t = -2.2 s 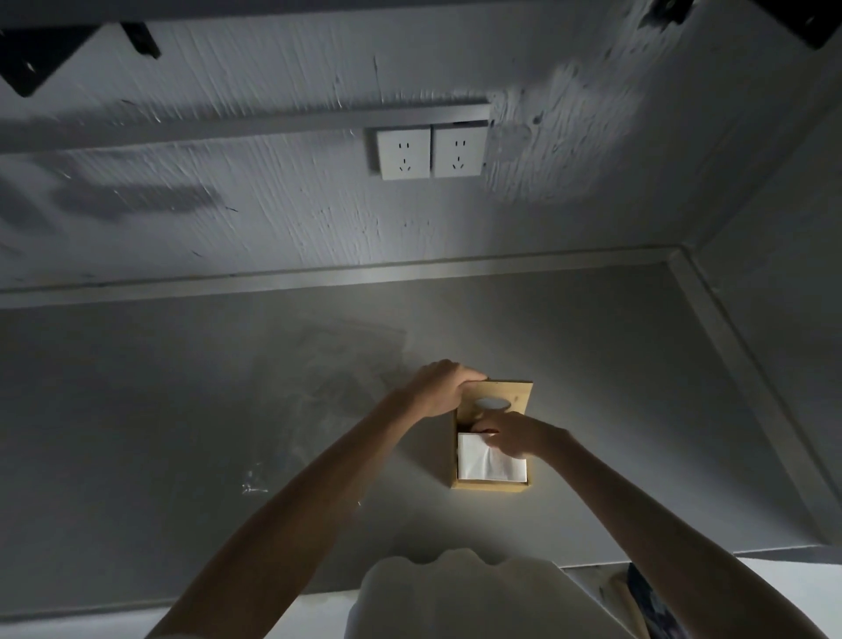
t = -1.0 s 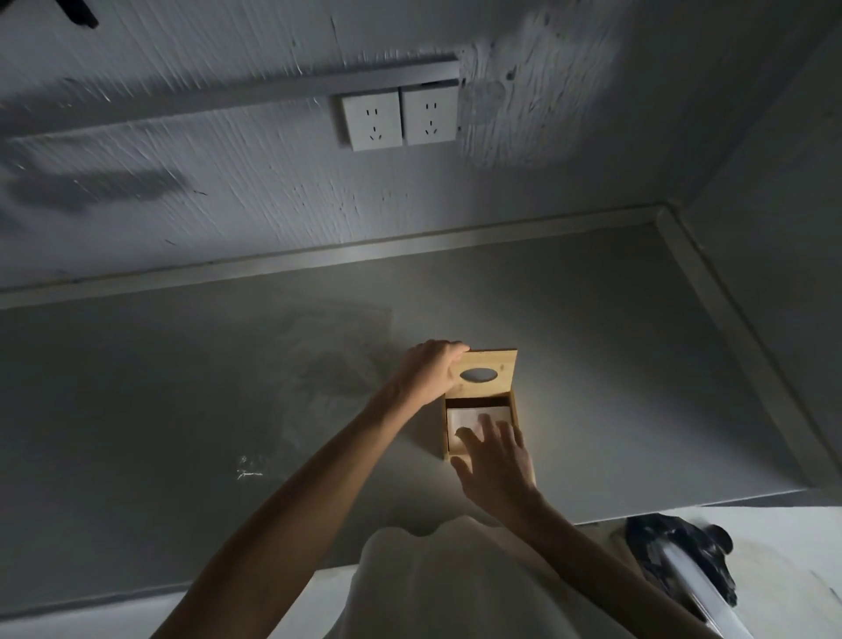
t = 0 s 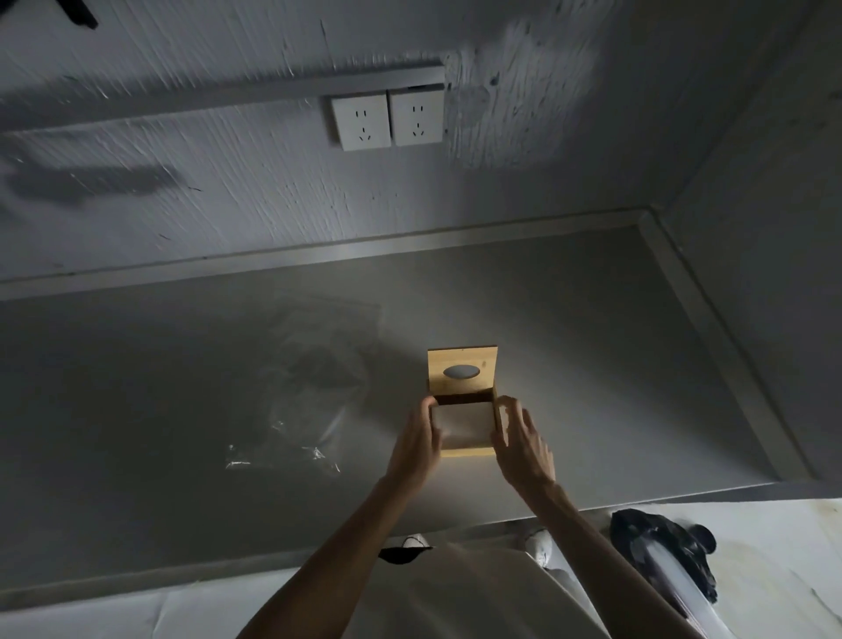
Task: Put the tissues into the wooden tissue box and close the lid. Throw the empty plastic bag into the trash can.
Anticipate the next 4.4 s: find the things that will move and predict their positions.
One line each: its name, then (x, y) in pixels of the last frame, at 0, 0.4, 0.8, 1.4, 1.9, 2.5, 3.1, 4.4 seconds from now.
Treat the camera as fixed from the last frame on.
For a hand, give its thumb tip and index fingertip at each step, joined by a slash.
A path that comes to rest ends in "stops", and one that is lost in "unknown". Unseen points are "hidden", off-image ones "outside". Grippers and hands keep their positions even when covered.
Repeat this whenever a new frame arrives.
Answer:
wooden tissue box with hinged lid: (463, 419) (466, 420) (465, 422) (465, 428) (461, 332) stops
clear plastic bag: (308, 386) (308, 386) (308, 386) (308, 386) (308, 386) (308, 376) (295, 405) outside
left hand: (443, 424)/(435, 401) (428, 415)/(432, 406) (441, 373)/(436, 382) (441, 436)/(447, 431) (441, 336)/(452, 336) (328, 326)/(330, 341) (257, 405)/(256, 406) outside
right hand: (492, 427)/(498, 402) (499, 412)/(495, 398) (502, 359)/(488, 386) (497, 431)/(495, 414) (485, 340)/(474, 319) (413, 319)/(406, 321) (346, 396)/(357, 387) outside

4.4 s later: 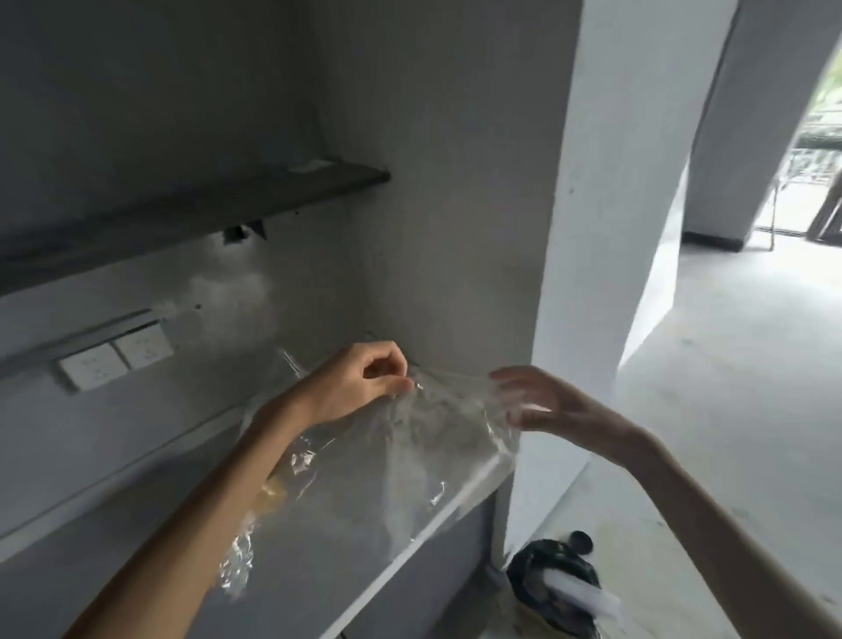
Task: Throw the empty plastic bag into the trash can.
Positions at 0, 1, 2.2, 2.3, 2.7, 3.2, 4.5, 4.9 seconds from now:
clear plastic bag: (388, 461) (720, 413) (662, 480) (639, 502) (626, 592) (612, 606) (586, 633) (576, 608)
left hand: (417, 386)/(399, 385) (642, 263)/(650, 263) (611, 427)/(608, 425) (597, 444)/(594, 443) (625, 578)/(632, 547) (598, 560)/(597, 558) (564, 594)/(570, 580) (565, 588)/(570, 559)
right hand: (506, 423)/(493, 384) outside (761, 498)/(764, 484) (738, 505)/(740, 499) (639, 551)/(642, 549) outside/(684, 587) (641, 631)/(622, 603) (589, 582)/(591, 577)

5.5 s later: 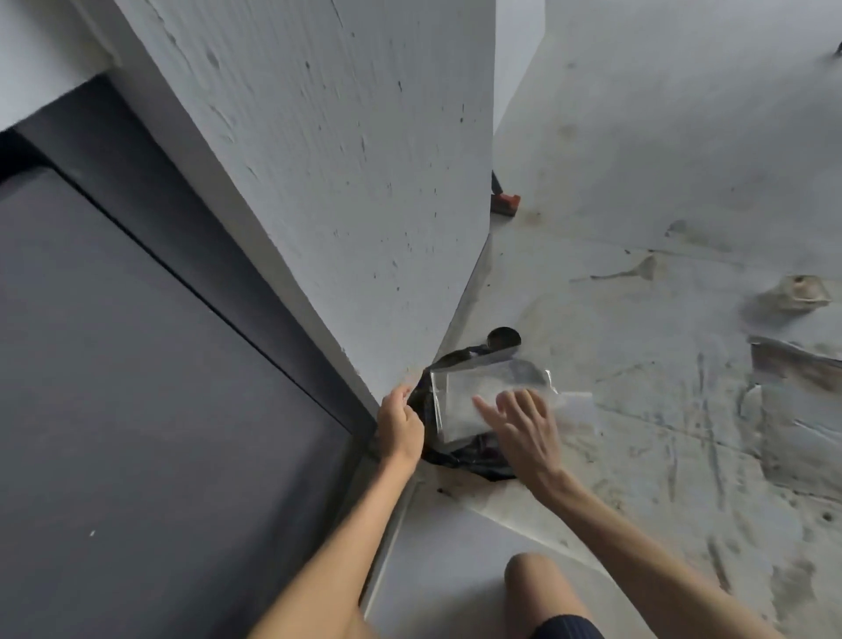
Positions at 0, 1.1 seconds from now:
clear plastic bag: (489, 402) (478, 418)
left hand: (403, 409)/(409, 386) (449, 432)/(448, 408)
right hand: (514, 435)/(487, 400) (501, 432)/(498, 419)

